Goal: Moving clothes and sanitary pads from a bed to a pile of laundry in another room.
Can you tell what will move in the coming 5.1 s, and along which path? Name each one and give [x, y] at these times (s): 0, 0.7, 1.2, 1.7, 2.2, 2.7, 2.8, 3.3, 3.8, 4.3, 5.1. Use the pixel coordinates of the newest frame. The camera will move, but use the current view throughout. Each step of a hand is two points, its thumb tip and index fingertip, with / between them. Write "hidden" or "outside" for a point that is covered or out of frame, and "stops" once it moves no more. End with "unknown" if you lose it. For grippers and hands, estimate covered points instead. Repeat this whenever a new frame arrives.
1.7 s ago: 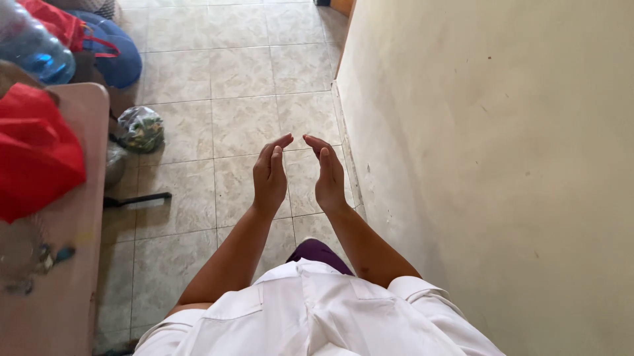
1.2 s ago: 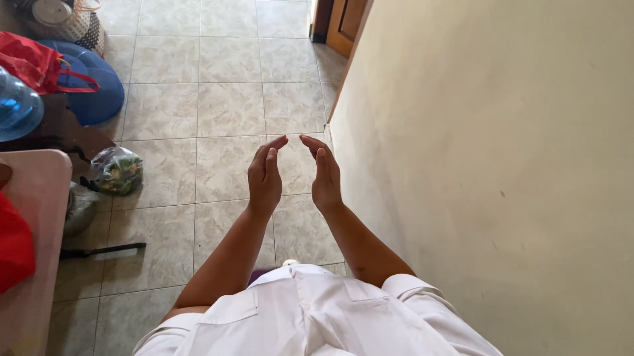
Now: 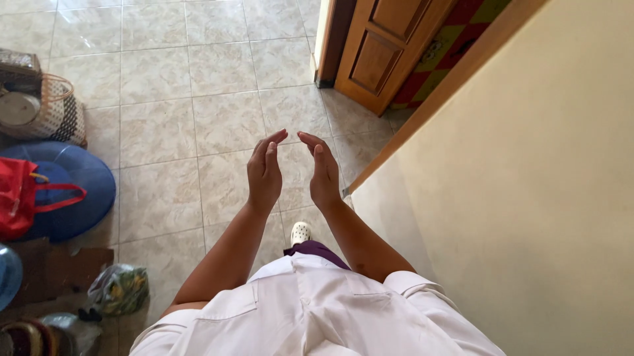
left hand: [270, 143]/[283, 133] [297, 6]/[308, 2] outside outside outside outside outside/[595, 1] outside outside outside outside
right hand: [321, 145]/[302, 135] [338, 12]/[323, 6] outside outside outside [576, 9]/[576, 11] [593, 13]/[594, 13] outside outside outside outside

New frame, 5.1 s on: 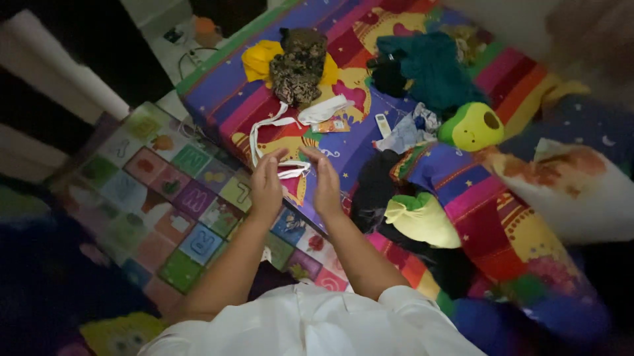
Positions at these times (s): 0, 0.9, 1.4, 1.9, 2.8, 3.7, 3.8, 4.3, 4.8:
white cloth with dark patterned trim: [287, 170] [287, 170] [294, 169] [315, 137] [411, 120] [440, 146] [452, 165] outside outside
left hand: [272, 159]/[284, 152] [294, 136]/[299, 133] [298, 149]/[301, 144] [314, 134]/[318, 127] [402, 121]/[404, 117] [423, 146]/[422, 147] [435, 160]/[436, 160] [484, 355]/[485, 353] outside
right hand: [324, 160]/[304, 151] [303, 147]/[308, 134] [302, 171]/[298, 164] [319, 138]/[319, 127] [404, 133]/[401, 129] [430, 156]/[423, 157] [438, 173]/[432, 173] outside outside

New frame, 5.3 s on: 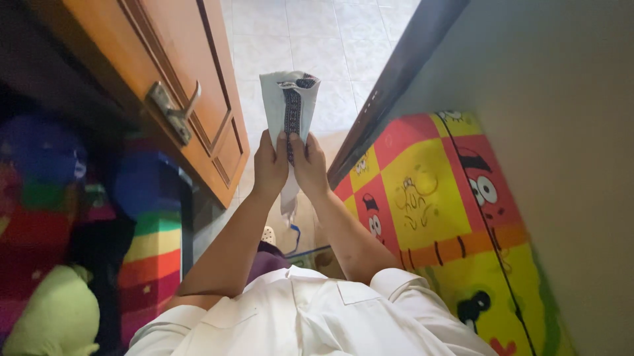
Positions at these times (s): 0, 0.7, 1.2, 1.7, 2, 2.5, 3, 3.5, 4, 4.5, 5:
white cloth with dark patterned trim: [290, 119] [298, 14] outside outside outside outside outside outside outside outside outside
left hand: [282, 135]/[282, 133] [287, 21]/[289, 26] outside outside outside outside outside outside outside outside outside
right hand: [293, 136]/[289, 137] [298, 27]/[295, 32] outside outside outside outside outside outside outside outside outside

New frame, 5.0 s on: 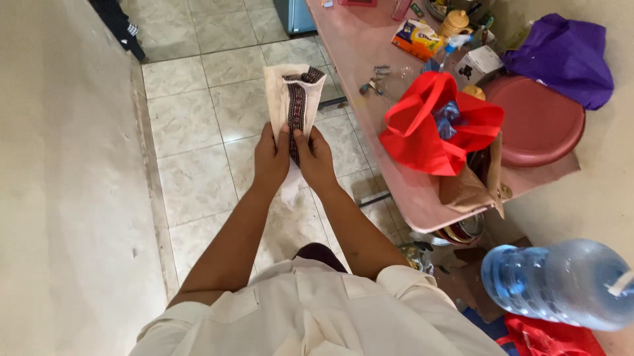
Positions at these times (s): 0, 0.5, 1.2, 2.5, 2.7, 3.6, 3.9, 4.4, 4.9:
white cloth with dark patterned trim: [295, 114] [281, 14] outside outside outside outside outside outside outside
left hand: [284, 127]/[285, 125] [275, 23]/[276, 31] outside outside outside outside outside outside outside
right hand: [297, 132]/[291, 127] [284, 27]/[279, 28] outside outside outside outside outside outside outside

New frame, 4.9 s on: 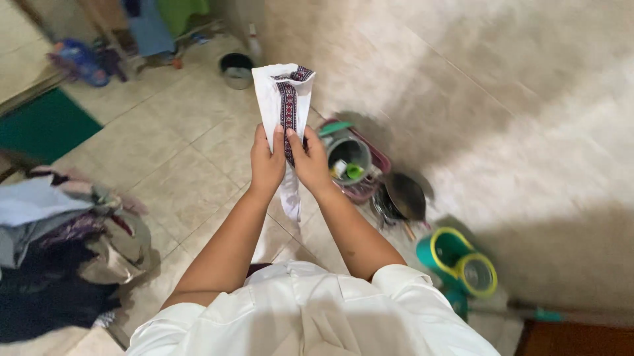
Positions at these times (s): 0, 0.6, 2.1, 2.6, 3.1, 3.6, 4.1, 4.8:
white cloth with dark patterned trim: [286, 114] [117, 43] outside outside outside outside outside outside
left hand: [279, 128]/[278, 126] [117, 58]/[118, 62] outside outside outside outside outside outside
right hand: [289, 133]/[286, 129] [130, 57]/[128, 60] outside outside outside outside outside outside

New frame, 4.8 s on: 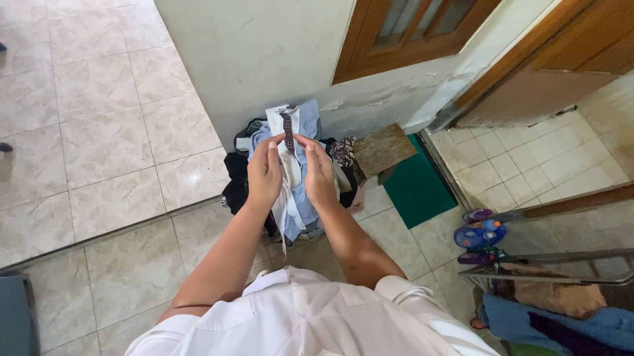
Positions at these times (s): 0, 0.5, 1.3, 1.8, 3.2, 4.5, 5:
left hand: [273, 143]/[282, 136] [235, 158]/[244, 149] outside outside outside outside outside
right hand: [311, 145]/[296, 137] [271, 153]/[258, 146] [31, 189]/[18, 185] outside outside outside outside

